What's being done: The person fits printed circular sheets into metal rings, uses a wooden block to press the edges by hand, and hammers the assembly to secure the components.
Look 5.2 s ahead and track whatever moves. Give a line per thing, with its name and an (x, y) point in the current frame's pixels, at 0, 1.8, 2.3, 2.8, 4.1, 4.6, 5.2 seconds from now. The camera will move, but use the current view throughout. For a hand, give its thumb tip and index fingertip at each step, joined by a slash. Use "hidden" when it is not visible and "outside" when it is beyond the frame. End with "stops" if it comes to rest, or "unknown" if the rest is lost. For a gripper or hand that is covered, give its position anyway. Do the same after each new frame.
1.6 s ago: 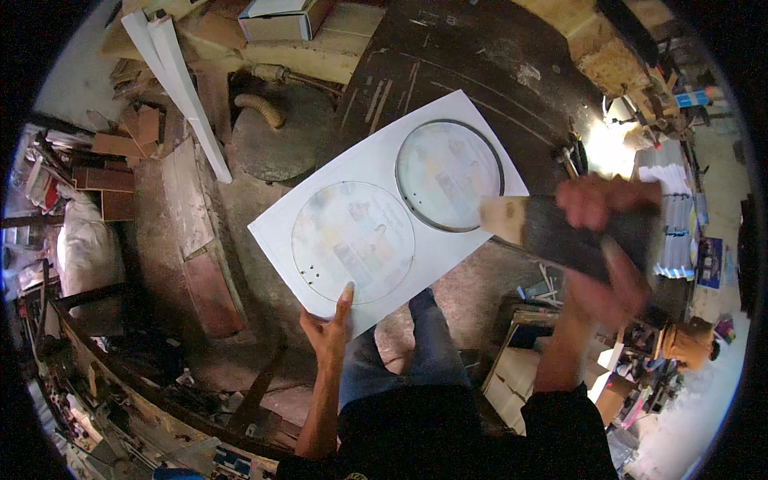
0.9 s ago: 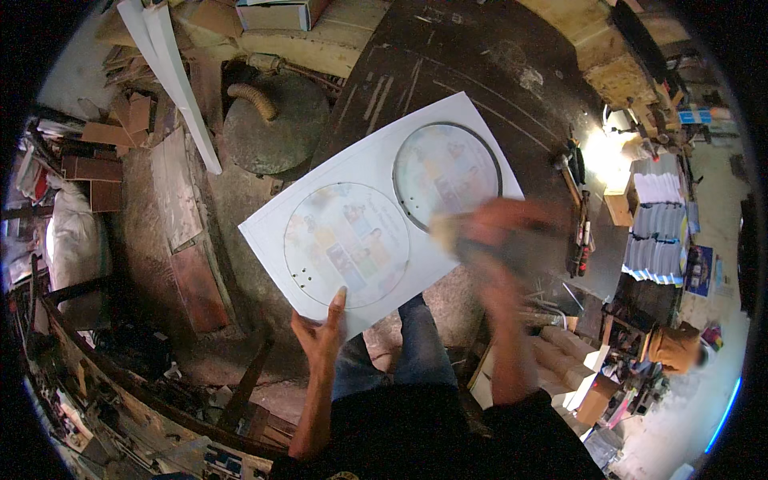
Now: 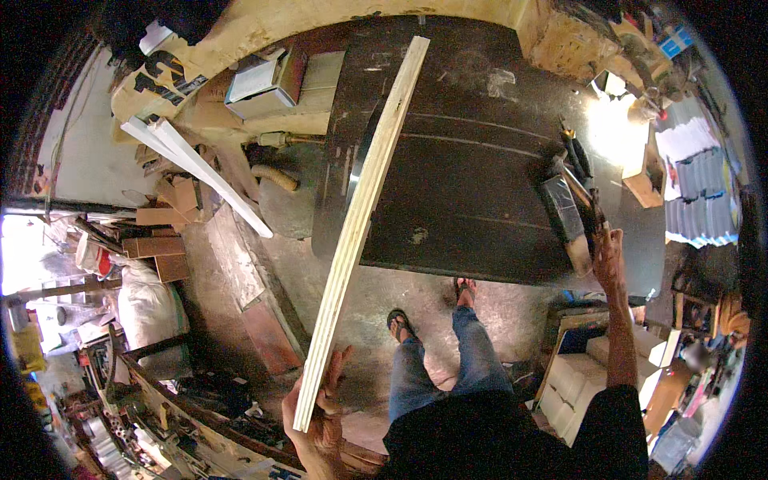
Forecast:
white printed board with metal ring: (356, 226) (373, 212) (362, 258) (375, 207) (378, 202) (394, 188) (397, 180)
large pliers with red and black handles: (598, 216) (439, 218) (606, 217) (619, 239) (613, 236) stops
left hand: (295, 390)/(312, 367) (350, 409)/(324, 378) (281, 366)/(275, 341) (273, 264)/(263, 258) (290, 228)/(271, 240) (300, 189)/(278, 197) (303, 179)/(280, 185)
right hand: (595, 238)/(604, 229) (466, 227)/(458, 202) (597, 238)/(600, 233) (611, 214)/(625, 211) (597, 27)/(611, 30) (597, 31)/(634, 25) (600, 26)/(629, 24)

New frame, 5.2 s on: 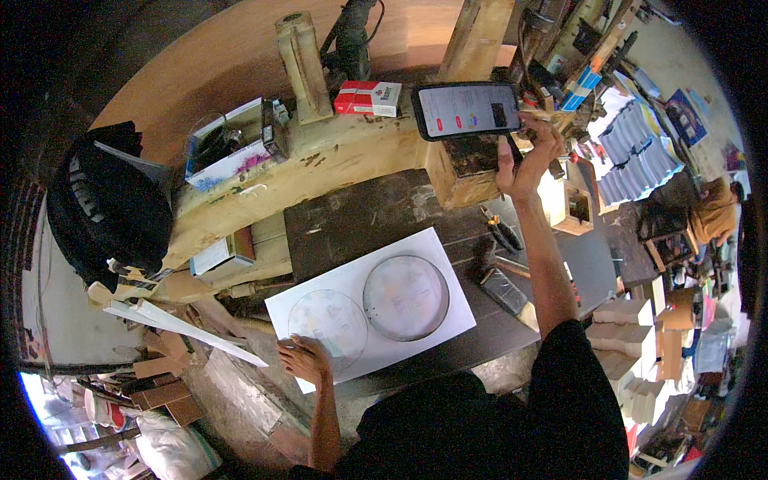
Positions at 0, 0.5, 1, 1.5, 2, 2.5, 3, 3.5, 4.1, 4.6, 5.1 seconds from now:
white printed board with metal ring: (368, 310) (369, 310) (369, 310) (367, 311) (366, 312) (370, 320) (373, 317) (375, 316) (371, 312) (359, 345) (365, 342)
wooden block wrapped in black tape: (509, 296) (509, 296) (493, 270) (352, 305) (340, 315) (391, 347) (419, 345) (461, 337) (475, 297) (467, 323) (450, 289)
left hand: (295, 337)/(277, 344) (296, 336)/(278, 342) (295, 333)/(279, 340) (296, 333)/(279, 339) (303, 334)/(275, 332) (302, 345)/(283, 350) (304, 345)/(282, 350) (301, 346)/(284, 349) (298, 349)/(284, 354) (288, 380)/(284, 386) (297, 385)/(287, 386)
right hand: (503, 138)/(531, 116) (504, 240)/(515, 228) (507, 256)/(497, 221) (363, 304)/(358, 281) (380, 289)/(362, 271) (414, 346)/(395, 318) (434, 339)/(431, 316) (467, 333)/(467, 312) (491, 296)/(489, 271) (494, 336)/(489, 310) (453, 269)/(446, 255)

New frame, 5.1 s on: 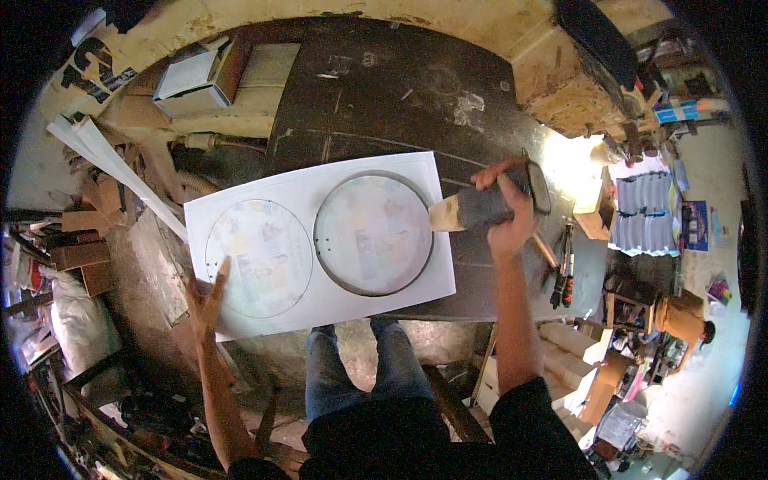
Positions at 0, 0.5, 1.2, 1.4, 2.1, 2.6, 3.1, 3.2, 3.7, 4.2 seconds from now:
white printed board with metal ring: (317, 245) (322, 248) (330, 250) (325, 248) (321, 246) (328, 248) (335, 253) (339, 252) (338, 249) (333, 249)
wooden block wrapped in black tape: (486, 204) (454, 175) (389, 139) (376, 129) (346, 166) (300, 216) (407, 269) (456, 316) (418, 287) (467, 276)
left hand: (216, 271)/(204, 269) (227, 274)/(202, 270) (243, 280)/(221, 285) (243, 279)/(225, 280) (239, 278)/(225, 281) (244, 287)/(223, 289) (264, 302)/(248, 305) (263, 299)/(247, 298) (266, 334)/(257, 323) (326, 328)/(314, 317)
right hand: (497, 183)/(492, 164) (496, 163)/(476, 154) (427, 118)/(406, 102) (381, 112)/(372, 105) (344, 155)/(349, 130) (301, 203)/(311, 155) (397, 260)/(391, 234) (423, 306)/(421, 278) (461, 289)/(467, 249) (468, 275)/(477, 243)

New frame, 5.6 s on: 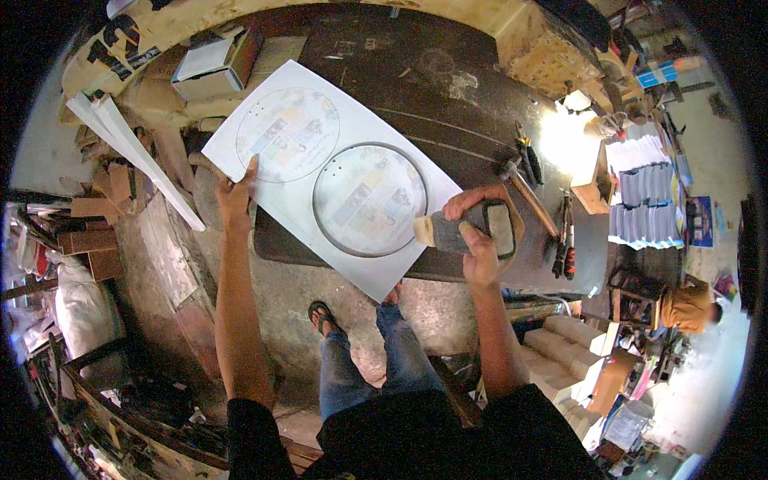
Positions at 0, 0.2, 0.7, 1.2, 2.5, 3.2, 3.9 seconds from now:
wooden block wrapped in black tape: (463, 229) (461, 207) (461, 227) (582, 214) (442, 129) (398, 97) (370, 100)
right hand: (457, 222)/(464, 203) (468, 208)/(468, 182) (477, 218)/(471, 201) (580, 233)/(570, 181) (458, 101)/(441, 97) (384, 91)/(378, 83) (360, 87)/(354, 85)

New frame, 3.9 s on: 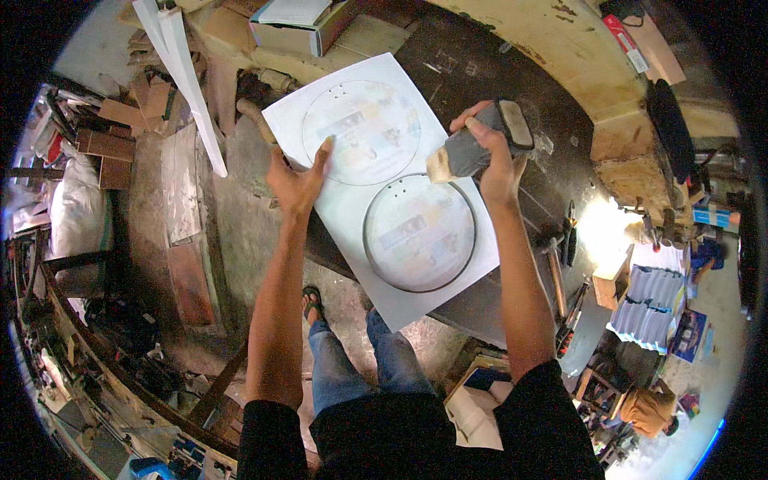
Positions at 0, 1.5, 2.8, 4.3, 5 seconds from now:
white printed board with metal ring: (388, 184) (408, 181) stops
wooden block wrapped in black tape: (478, 144) (337, 313) (333, 359) (389, 329) (366, 312)
hammer with wooden handle: (557, 278) (557, 278) (557, 278) (550, 256) (528, 264)
left hand: (331, 147)/(293, 143) (339, 347)/(348, 338) (357, 388)/(346, 375) (392, 360)/(368, 346) (372, 337)/(354, 333)
right hand: (475, 128)/(467, 120) (465, 344)/(484, 306) (660, 188)/(690, 188) (550, 262)/(564, 256) (520, 277)/(515, 255)

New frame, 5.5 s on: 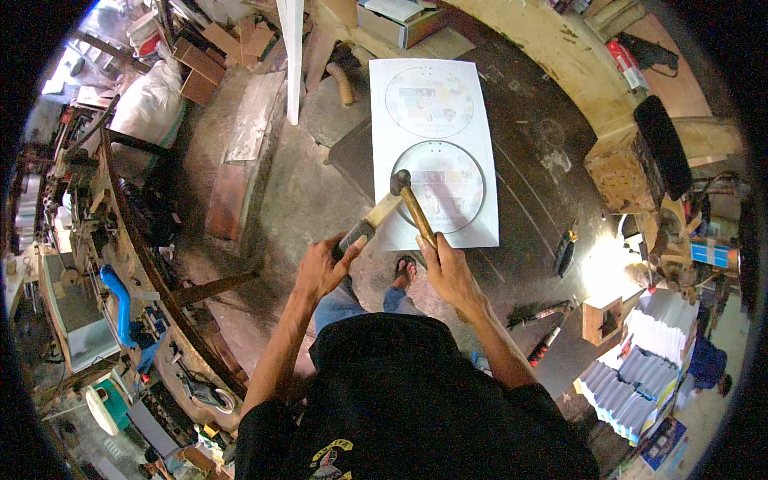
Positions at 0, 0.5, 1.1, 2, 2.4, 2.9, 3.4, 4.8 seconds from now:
wooden block wrapped in black tape: (364, 230) (362, 233) (348, 213) (360, 186) (353, 218) (386, 237) (362, 240) (630, 172)
hammer with wooden handle: (418, 216) (410, 225) (480, 234) (417, 216) (506, 291) (476, 235) (455, 243) (545, 260)
left hand: (361, 244)/(349, 242) (361, 243)/(349, 240) (346, 238)/(330, 210) (345, 206)/(357, 166) (337, 241)/(338, 200) (365, 271)/(366, 229) (368, 273)/(352, 246) (365, 122)/(358, 126)
right hand: (426, 241)/(429, 243) (422, 260)/(432, 256) (482, 253)/(468, 273) (414, 239)/(416, 245) (491, 300)/(494, 308) (460, 280)/(467, 271) (450, 278)/(456, 274) (623, 186)/(643, 158)

